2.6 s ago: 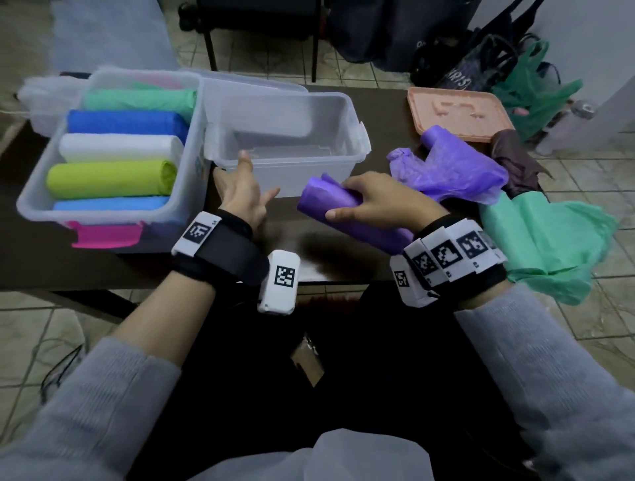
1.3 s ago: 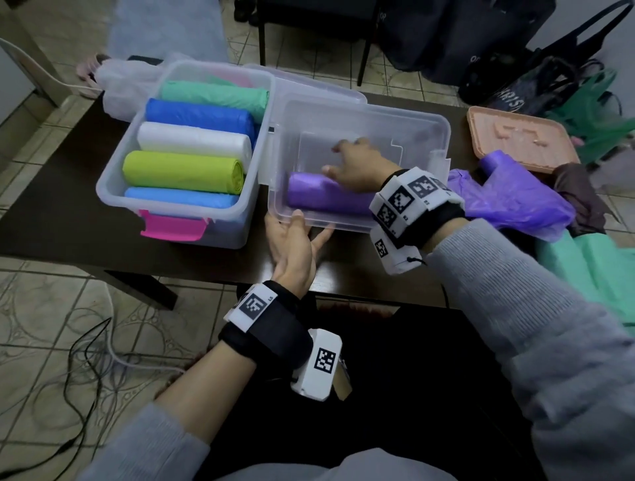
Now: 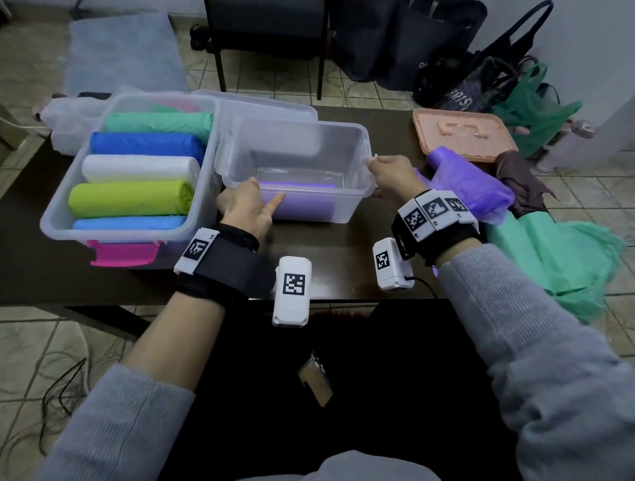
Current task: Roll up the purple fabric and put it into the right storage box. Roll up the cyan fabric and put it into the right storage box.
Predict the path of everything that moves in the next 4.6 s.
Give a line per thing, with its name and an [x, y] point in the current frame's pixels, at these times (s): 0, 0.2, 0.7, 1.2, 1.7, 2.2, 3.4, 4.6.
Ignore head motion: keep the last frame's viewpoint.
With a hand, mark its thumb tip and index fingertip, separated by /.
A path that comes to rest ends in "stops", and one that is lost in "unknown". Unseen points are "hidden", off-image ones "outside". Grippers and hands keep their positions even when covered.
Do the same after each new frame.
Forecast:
cyan fabric roll: [516, 243] [516, 243] [516, 243] [520, 234] [518, 222] [437, 219] [412, 239] [411, 240]
left hand: [261, 185]/[243, 184] [261, 183]/[245, 182] [385, 228]/[372, 221] [396, 257]/[383, 230] [394, 257]/[384, 229] [369, 249]/[370, 219] [368, 249]/[368, 224] [397, 211]/[410, 199]
right hand: [366, 165]/[356, 173] [367, 163]/[359, 176] [461, 204]/[470, 188] [495, 248]/[526, 243] [496, 226]/[537, 225] [430, 233]/[410, 195] [393, 238]/[421, 239] [409, 264]/[414, 235]

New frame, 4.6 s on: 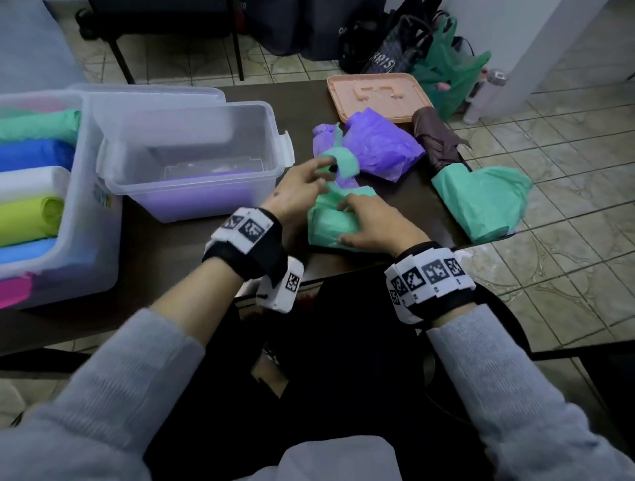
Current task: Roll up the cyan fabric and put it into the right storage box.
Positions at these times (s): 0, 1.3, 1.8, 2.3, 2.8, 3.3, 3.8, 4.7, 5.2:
cyan fabric roll: [337, 213] [347, 216] [340, 219] [337, 222] [331, 222] [331, 220] [325, 219] [336, 210] [331, 217]
left hand: [316, 186]/[329, 172] [346, 110]/[345, 93] [330, 218]/[327, 184] [325, 218]/[328, 183] [313, 213]/[327, 177] [297, 217]/[318, 214] [305, 247]/[316, 212] [308, 215]/[321, 195] [306, 235]/[320, 204]
right hand: [337, 239]/[339, 208] [335, 265]/[323, 236] [334, 269]/[316, 242] [326, 281]/[305, 246] [317, 264]/[313, 235] [311, 240]/[320, 235] [325, 253]/[334, 209] [345, 214]/[344, 193] [338, 242]/[336, 207]

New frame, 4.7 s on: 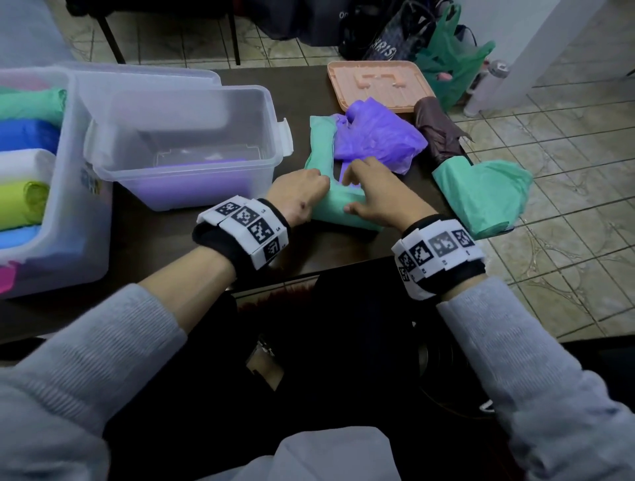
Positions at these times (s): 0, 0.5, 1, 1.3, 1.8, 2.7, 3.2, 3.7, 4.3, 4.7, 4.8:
cyan fabric roll: [335, 201] [330, 209] [331, 192] [332, 190] [329, 227] [319, 205] [324, 210] [316, 212] [310, 219] [241, 142] [224, 127]
left hand: [306, 206]/[320, 186] [303, 226]/[319, 195] [311, 200]/[317, 177] [308, 200]/[320, 175] [303, 231]/[312, 213] [303, 224]/[313, 186] [303, 222]/[306, 191] [302, 224]/[309, 195] [155, 152]/[151, 188] [147, 182]/[143, 180] [149, 191]/[145, 183]
right hand: [344, 206]/[343, 185] [337, 235]/[335, 199] [335, 200]/[335, 174] [337, 208]/[337, 180] [331, 241]/[323, 219] [324, 228]/[325, 196] [320, 225]/[325, 197] [307, 232]/[315, 207] [288, 230]/[297, 213] [194, 146]/[211, 126] [178, 132]/[190, 97]

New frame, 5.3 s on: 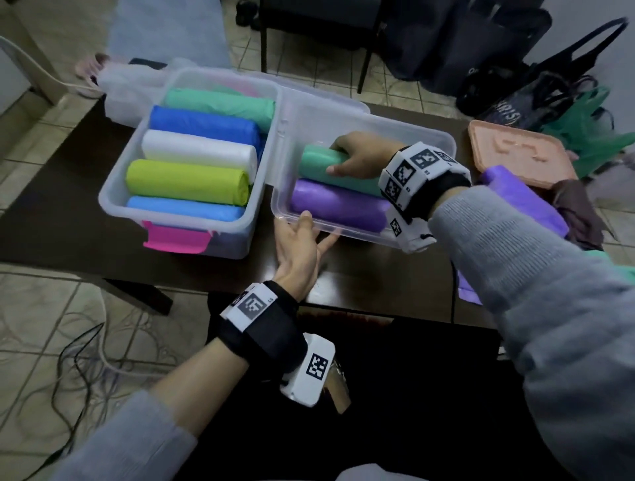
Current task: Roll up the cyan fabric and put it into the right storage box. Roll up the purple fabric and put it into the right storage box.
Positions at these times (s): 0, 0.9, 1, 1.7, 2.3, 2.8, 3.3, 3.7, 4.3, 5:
purple fabric roll: [521, 200] [521, 200] [521, 200] [521, 200] [521, 200] [519, 221] [507, 235] outside [526, 261] [550, 288]
left hand: [308, 217]/[298, 204] [309, 215]/[296, 202] [309, 214]/[297, 201] [323, 178]/[300, 183] [465, 279]/[446, 245] [473, 287]/[449, 250] [463, 284]/[446, 247] [461, 286]/[447, 267] [435, 261]/[436, 256] [515, 253]/[500, 247]
right hand: [326, 168]/[334, 153] [372, 157]/[389, 178] [376, 152]/[392, 174] [429, 170]/[425, 168] [546, 192]/[543, 185] [523, 206]/[540, 202] [492, 230]/[524, 213] [615, 140]/outside [499, 283]/[497, 244] [482, 316]/[477, 281]

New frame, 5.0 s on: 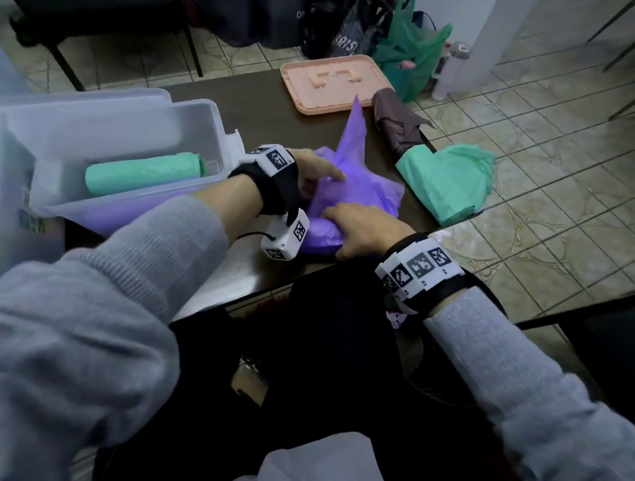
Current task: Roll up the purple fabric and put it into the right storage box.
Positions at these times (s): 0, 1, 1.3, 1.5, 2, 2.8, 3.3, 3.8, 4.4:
purple fabric roll: [347, 203] [328, 203] [315, 202] [309, 208] [307, 211] [302, 206] [298, 201] [302, 198] [304, 217]
left hand: [344, 179]/[330, 179] [337, 196]/[332, 167] [328, 193]/[320, 158] [326, 194]/[319, 159] [324, 194]/[319, 158] [294, 209]/[306, 202] [295, 233]/[302, 197] [293, 206]/[299, 177] [295, 232]/[308, 205]
right hand: [336, 251]/[324, 220] [341, 253]/[323, 229] [330, 256]/[315, 234] [326, 254]/[310, 234] [313, 275]/[308, 230] [310, 231]/[313, 218] [308, 204]/[324, 189] [325, 206]/[322, 203] [329, 227]/[323, 214]

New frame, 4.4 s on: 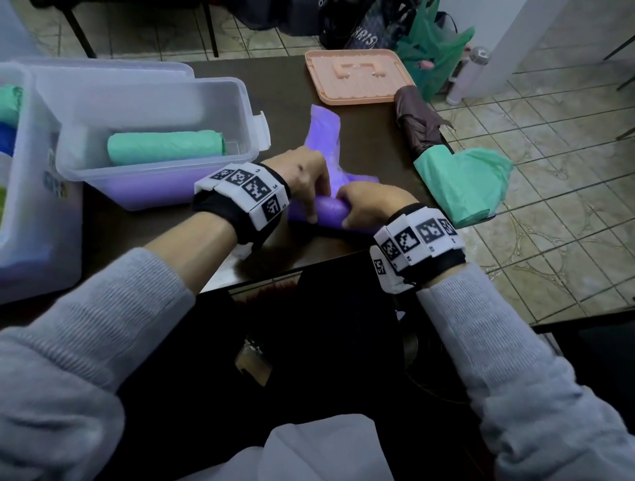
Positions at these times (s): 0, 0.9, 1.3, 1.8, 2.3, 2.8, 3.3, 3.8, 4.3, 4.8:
purple fabric roll: [332, 203] [332, 196] [336, 194] [333, 213] [331, 201] [329, 191] [325, 212] [330, 201] [322, 192] [322, 205]
left hand: [313, 219]/[327, 194] [315, 182]/[324, 185] [315, 211]/[326, 181] [315, 217]/[317, 203] [321, 195]/[322, 182] [310, 206]/[320, 184] [311, 220]/[321, 186] [309, 213]/[314, 184] [309, 194]/[303, 172] [310, 202]/[310, 184]
right hand: [346, 217]/[340, 204] [343, 214]/[336, 199] [340, 208]/[340, 187] [338, 213]/[333, 190] [340, 195]/[330, 183] [337, 183]/[333, 178] [328, 233]/[326, 194] [328, 202]/[326, 188] [327, 203]/[327, 180] [303, 216]/[316, 191]

